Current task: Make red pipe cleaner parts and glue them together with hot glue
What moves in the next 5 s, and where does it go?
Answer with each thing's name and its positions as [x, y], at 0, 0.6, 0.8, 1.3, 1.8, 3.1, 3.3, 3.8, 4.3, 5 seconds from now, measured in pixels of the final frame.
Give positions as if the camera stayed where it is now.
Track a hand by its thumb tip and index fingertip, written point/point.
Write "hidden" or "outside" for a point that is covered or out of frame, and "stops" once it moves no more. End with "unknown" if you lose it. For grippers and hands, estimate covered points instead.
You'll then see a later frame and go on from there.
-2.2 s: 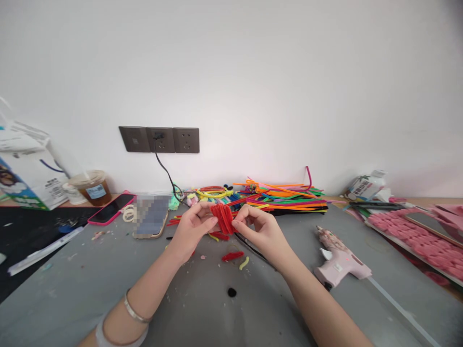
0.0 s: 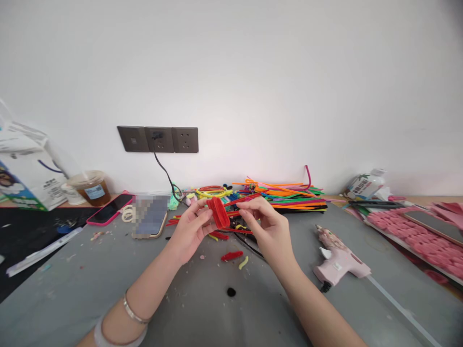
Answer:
red pipe cleaner assembly: [219, 213] [215, 209] [215, 209] [214, 210] [213, 210] [210, 209] [207, 206] [206, 205] [207, 204] [219, 215]
left hand: [214, 209]/[213, 201] [211, 205]/[211, 203] [210, 205]/[211, 201] [207, 205]/[212, 204] [207, 205]/[212, 200] [205, 204]/[208, 199] [202, 201]/[205, 197] [201, 201]/[202, 197] [202, 202]/[202, 197] [215, 213]/[210, 213]
right hand: [241, 208]/[236, 207] [248, 203]/[248, 201] [242, 210]/[246, 203] [250, 198]/[239, 199] [234, 214]/[232, 204] [230, 217]/[231, 223] [237, 212]/[243, 212] [237, 211]/[243, 220] [233, 222]/[237, 224] [231, 214]/[234, 220]

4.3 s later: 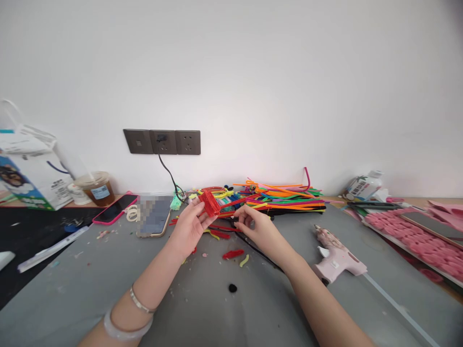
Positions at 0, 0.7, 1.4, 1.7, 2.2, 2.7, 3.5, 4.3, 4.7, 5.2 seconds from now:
red pipe cleaner assembly: [210, 203] [221, 214] [224, 221] [224, 221] [220, 212] [220, 214] [227, 221] stops
pink hot glue gun: [339, 255] [339, 255] [339, 255] [339, 255] [339, 255] [339, 255] [348, 244] [283, 222] [269, 234] [267, 234]
left hand: [205, 202]/[204, 197] [217, 212]/[212, 213] [227, 216]/[218, 218] [228, 218]/[218, 216] [218, 210]/[218, 204] [218, 212]/[216, 207] [226, 217]/[216, 218] stops
right hand: [235, 221]/[238, 223] [233, 214]/[236, 219] [228, 222]/[229, 224] [228, 221]/[227, 225] [253, 200]/[270, 220] [256, 200]/[266, 222] [321, 257]/[318, 262] [281, 229]/[272, 242] [264, 240]/[250, 244] [261, 242]/[254, 251]

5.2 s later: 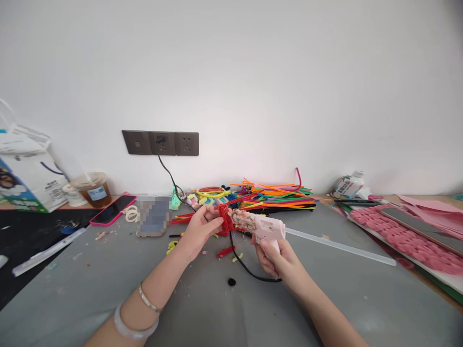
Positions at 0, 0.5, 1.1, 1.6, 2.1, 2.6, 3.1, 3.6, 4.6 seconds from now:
red pipe cleaner assembly: [225, 220] [221, 213] [220, 212] [224, 219] [222, 215] [218, 210] [213, 206] [212, 206] [208, 203]
pink hot glue gun: [264, 229] [263, 231] [266, 231] [266, 231] [263, 234] [320, 233] [327, 244] [324, 247] [324, 247]
left hand: [228, 216]/[214, 216] [221, 211]/[210, 213] [221, 212]/[208, 215] [226, 217]/[213, 220] [223, 215]/[209, 217] [218, 209]/[206, 212] [214, 206]/[203, 209] [212, 205]/[201, 208] [209, 203]/[198, 205]
right hand: [258, 238]/[251, 247] [258, 240]/[257, 253] [262, 240]/[249, 241] [261, 239]/[250, 245] [258, 242]/[253, 250] [315, 238]/[294, 237] [309, 242]/[309, 239] [292, 257]/[302, 274] [225, 255]/[224, 259]

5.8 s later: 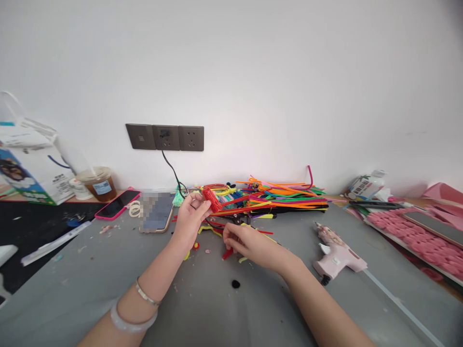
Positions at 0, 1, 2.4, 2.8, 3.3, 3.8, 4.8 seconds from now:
red pipe cleaner assembly: [211, 200] [217, 203] [202, 195] [207, 198] [222, 212] [227, 216] [226, 216]
short red pipe cleaner piece: [228, 254] [231, 251] [228, 251] [229, 250] [244, 215] [239, 216] [242, 213]
left hand: [212, 200]/[202, 201] [216, 202]/[208, 197] [199, 193]/[196, 185] [206, 197]/[202, 188] [224, 211]/[220, 202] [229, 215]/[224, 206] [227, 213]/[224, 205]
right hand: [229, 240]/[228, 246] [268, 186]/[273, 203] [232, 247]/[233, 250] [234, 249]/[232, 253] [242, 211]/[248, 218] [236, 210]/[243, 219] [239, 210]/[245, 215]

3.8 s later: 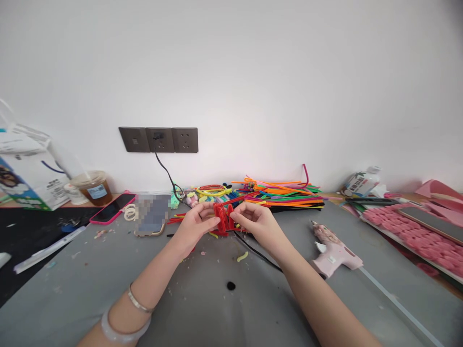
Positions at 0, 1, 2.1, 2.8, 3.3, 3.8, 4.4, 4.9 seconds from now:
short red pipe cleaner piece: [231, 217] [234, 214] [239, 203] [232, 214] [227, 219] stops
right hand: [229, 212]/[237, 220] [232, 211]/[239, 216] [239, 206]/[243, 206] [230, 215]/[237, 222] [226, 220]/[234, 226] [227, 218]/[234, 221] [227, 217]/[231, 217] [227, 218]/[228, 212]

